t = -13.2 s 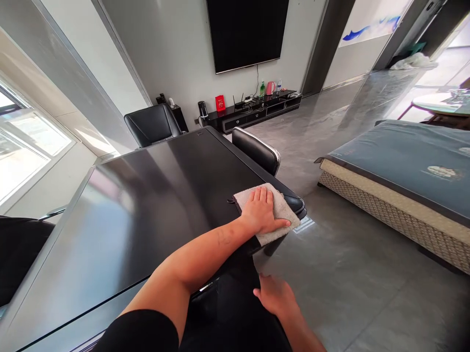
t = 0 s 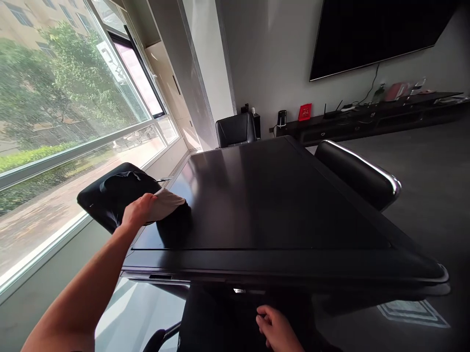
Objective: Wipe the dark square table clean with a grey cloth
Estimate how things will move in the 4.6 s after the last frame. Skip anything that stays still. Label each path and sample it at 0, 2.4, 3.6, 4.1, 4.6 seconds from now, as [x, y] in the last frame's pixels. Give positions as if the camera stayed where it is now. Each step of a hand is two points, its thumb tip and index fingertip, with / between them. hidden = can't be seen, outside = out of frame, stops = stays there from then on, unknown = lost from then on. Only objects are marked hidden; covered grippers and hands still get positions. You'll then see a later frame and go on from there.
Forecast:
grey cleaning cloth: [164, 204] [172, 224] [173, 220] [168, 226] [167, 221]
left hand: [155, 197]/[154, 200] [172, 229]/[182, 208] [181, 207]/[173, 205] [176, 225]/[182, 211] [175, 211]/[176, 202]
right hand: [253, 317]/[254, 315] [257, 322]/[255, 316] [256, 328]/[254, 320] [259, 327]/[256, 318] [258, 330]/[255, 320]

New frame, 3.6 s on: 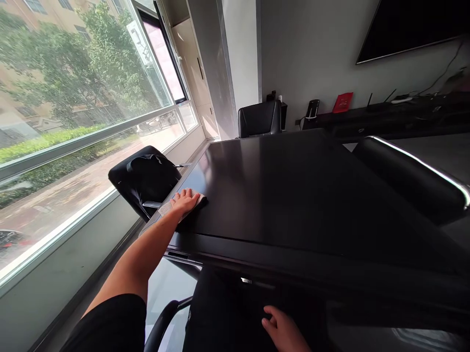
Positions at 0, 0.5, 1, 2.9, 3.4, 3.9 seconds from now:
grey cleaning cloth: [189, 204] [185, 210] [183, 205] [308, 215] [409, 249] [380, 247]
left hand: [197, 193]/[190, 190] [192, 209]/[198, 197] [191, 197]/[193, 188] [342, 214]/[327, 198] outside/[450, 230] [441, 261]/[419, 232]

